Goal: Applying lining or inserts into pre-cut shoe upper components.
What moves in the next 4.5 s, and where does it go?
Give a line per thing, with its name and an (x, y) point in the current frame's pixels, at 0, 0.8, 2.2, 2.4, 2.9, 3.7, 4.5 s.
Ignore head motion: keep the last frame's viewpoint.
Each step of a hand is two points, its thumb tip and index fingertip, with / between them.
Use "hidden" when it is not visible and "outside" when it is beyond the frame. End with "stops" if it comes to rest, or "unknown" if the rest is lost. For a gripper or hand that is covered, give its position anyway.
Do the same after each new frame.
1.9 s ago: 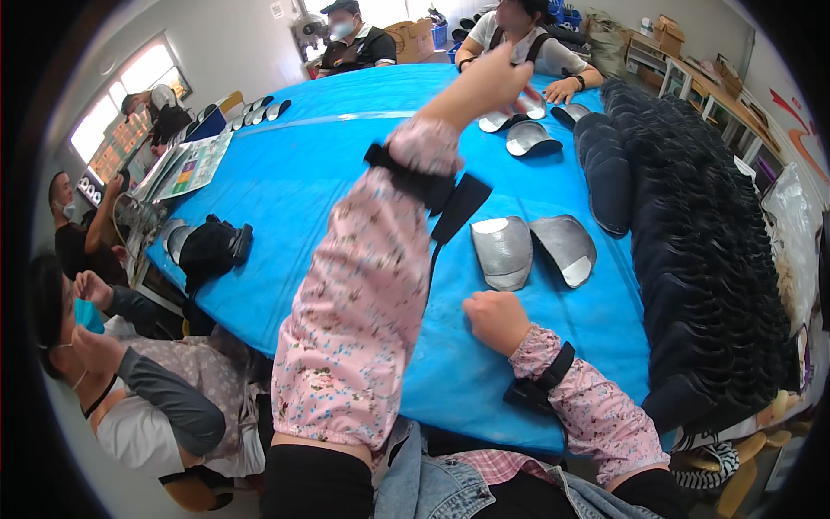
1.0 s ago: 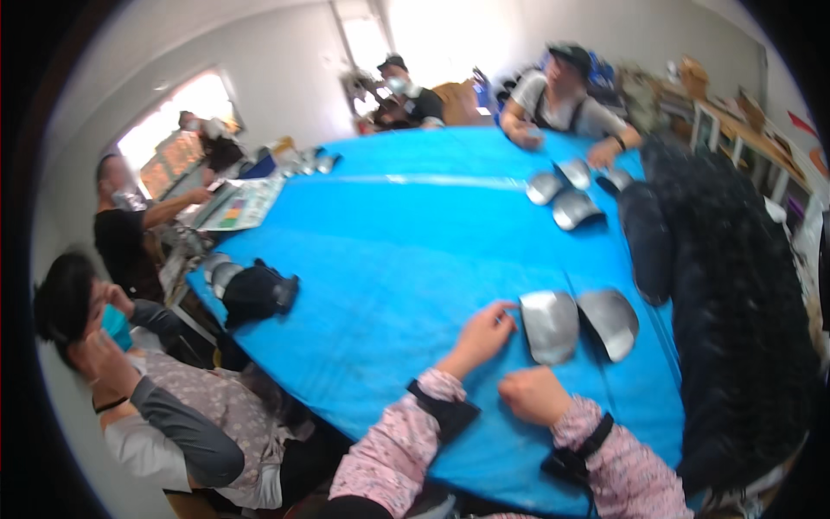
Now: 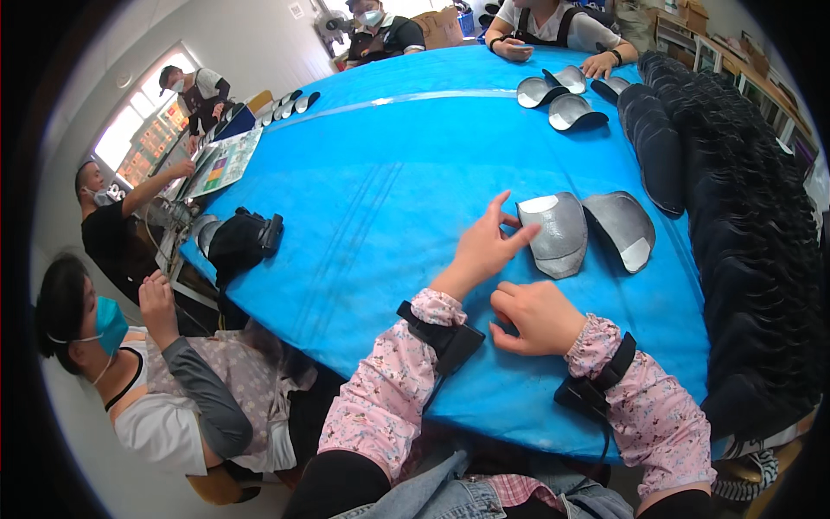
curved black shoe upper with grey and white interior: (554, 234) (517, 223) (499, 248) (499, 248) (499, 248) (519, 242) (516, 237)
left hand: (528, 221)/(506, 194) (493, 186)/(515, 187) (424, 199)/(412, 224) (406, 185)/(420, 214) (464, 205)/(476, 202) (489, 205)/(523, 207) (475, 196)/(521, 203)
right hand: (501, 321)/(511, 313) (521, 72)/(536, 52) (321, 18)/(386, 126) (300, 97)/(386, 141) (548, 211)/(559, 204) (564, 219)/(548, 207) (562, 217)/(548, 215)

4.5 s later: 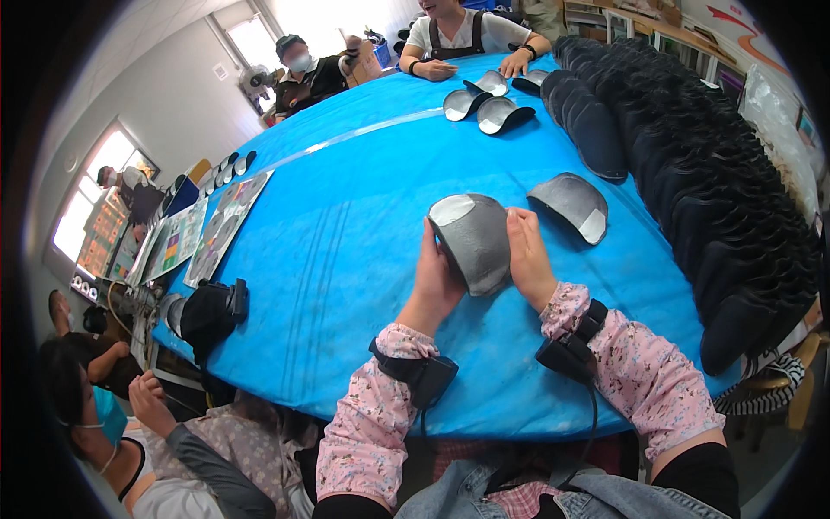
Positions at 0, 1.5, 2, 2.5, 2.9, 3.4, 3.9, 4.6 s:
curved black shoe upper with grey and white interior: (472, 241) (468, 228) (465, 229) (479, 224) (514, 197) (534, 195) stops
curved black shoe upper with grey and white interior: (571, 206) (571, 206) (571, 206) (571, 206) (584, 201) (593, 199) stops
round grey felt lining: hidden hidden hidden (328, 201) (328, 201) (328, 201) (333, 199) (436, 202)
left hand: (424, 216)/(468, 212) (433, 209)/(462, 202) (440, 216)/(466, 203) (443, 221)/(458, 217) (443, 226)/(439, 222) (395, 213)/(382, 197) (335, 214)/(315, 202) (386, 193)/(373, 180)
right hand: (511, 215)/(497, 217) (483, 256)/(505, 193) (471, 267)/(496, 209) (479, 256)/(514, 187) (508, 221)/(550, 171) (491, 250)/(487, 237) (490, 254)/(493, 251) (486, 253)/(491, 250)

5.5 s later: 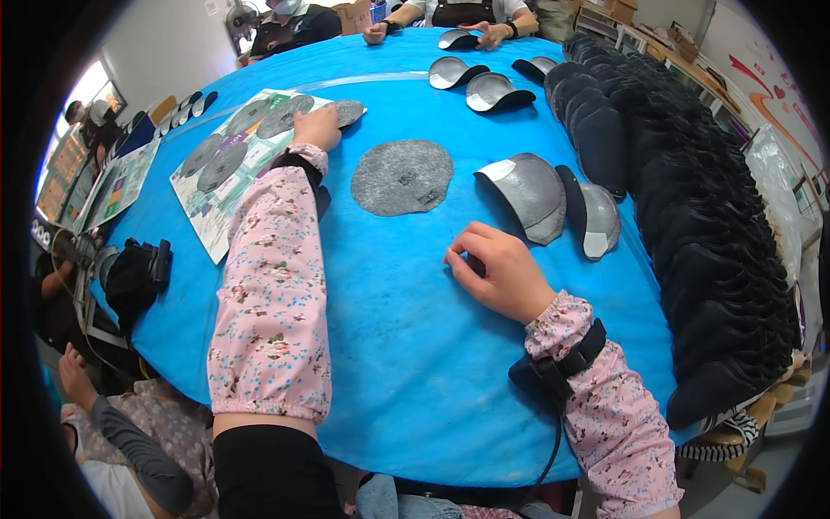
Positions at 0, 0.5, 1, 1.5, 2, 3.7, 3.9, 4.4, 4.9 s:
round grey felt lining with dark patch: (340, 114) (302, 221) (487, 348) (471, 333) stops
round grey felt lining: (222, 165) (222, 165) (222, 165) (222, 165) (231, 155) (215, 205) (230, 200) (230, 415) hidden
colourful printed board: (249, 156) (267, 154) (267, 154) (267, 154) (267, 154) (267, 154) (267, 154) (267, 154) (255, 113)
left hand: (338, 124)/(337, 111) (292, 218)/(306, 201) (497, 335)/(501, 292) (254, 189)/(227, 164) (261, 175)/(235, 153) (199, 184)/(191, 158) (213, 201)/(210, 166) (271, 282)/(248, 240) (247, 121)/(236, 104)
right hand: (455, 255)/(460, 256) (458, 248)/(462, 248) (512, 252)/(505, 251) (537, 290)/(531, 280) (529, 301)/(524, 290) (519, 279)/(518, 275) (527, 273)/(525, 268) (522, 281)/(517, 275) (503, 305)/(499, 303)

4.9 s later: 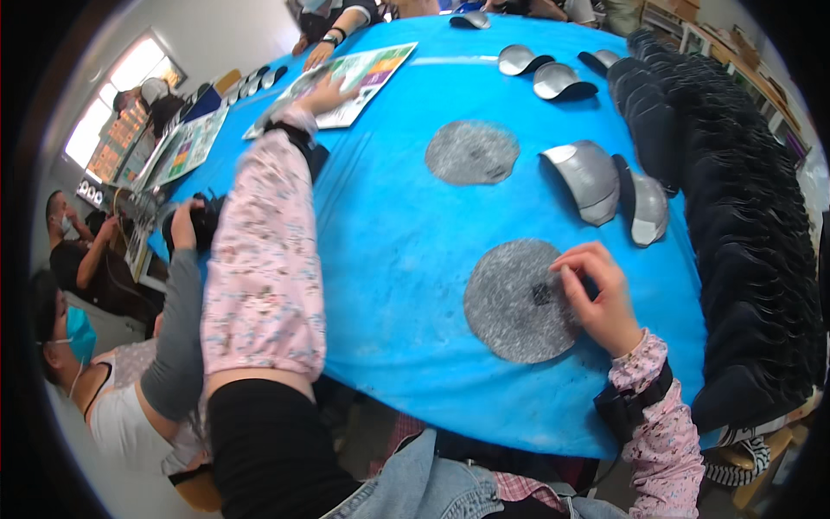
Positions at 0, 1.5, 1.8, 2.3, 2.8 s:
left hand: (329, 92)/(317, 77) (382, 353)/(390, 353) (411, 403)/(403, 396) (411, 412)/(414, 405) (372, 403)/(351, 392)
right hand: (558, 273)/(555, 271) (591, 248)/(580, 236) (594, 245)/(583, 232) (611, 225)/(606, 206) (615, 232)/(612, 204)

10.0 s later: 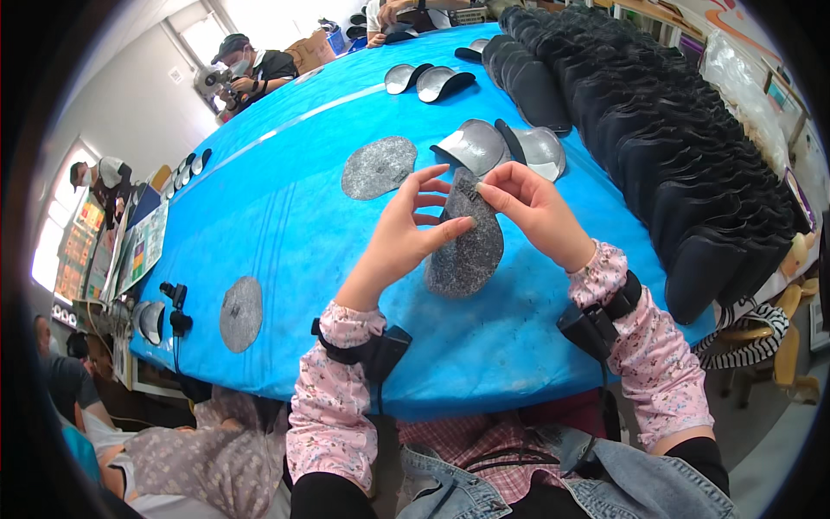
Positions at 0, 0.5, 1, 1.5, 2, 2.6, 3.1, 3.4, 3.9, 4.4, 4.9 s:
curved black shoe upper with grey and white interior: (469, 147) (469, 147) (469, 147) (443, 173) (355, 332) (400, 369) (340, 371) (309, 383) (286, 374) (388, 409) (548, 414)
round grey felt lining with dark patch: (464, 236) (467, 225) (565, 139) (565, 145) (397, 398) (469, 382) (426, 405) (459, 406) (491, 352) (485, 384) (595, 335)
left hand: (473, 225)/(452, 173) (437, 209)/(438, 181) (441, 158)/(424, 110) (445, 210)/(427, 132) (313, 315)/(392, 296) (339, 359)/(389, 328) (314, 357)/(351, 326) (274, 368)/(318, 311) (233, 379)/(262, 318) (378, 445)/(390, 342) (556, 438)/(501, 350)
right hand: (484, 196)/(479, 189) (470, 223)/(476, 197) (571, 127)/(567, 131) (564, 126)/(561, 129) (427, 326)/(398, 327) (512, 287)/(475, 289) (457, 388)/(461, 370) (493, 377)/(490, 364) (511, 318)/(532, 304) (512, 340)/(523, 322) (581, 336)/(582, 325)

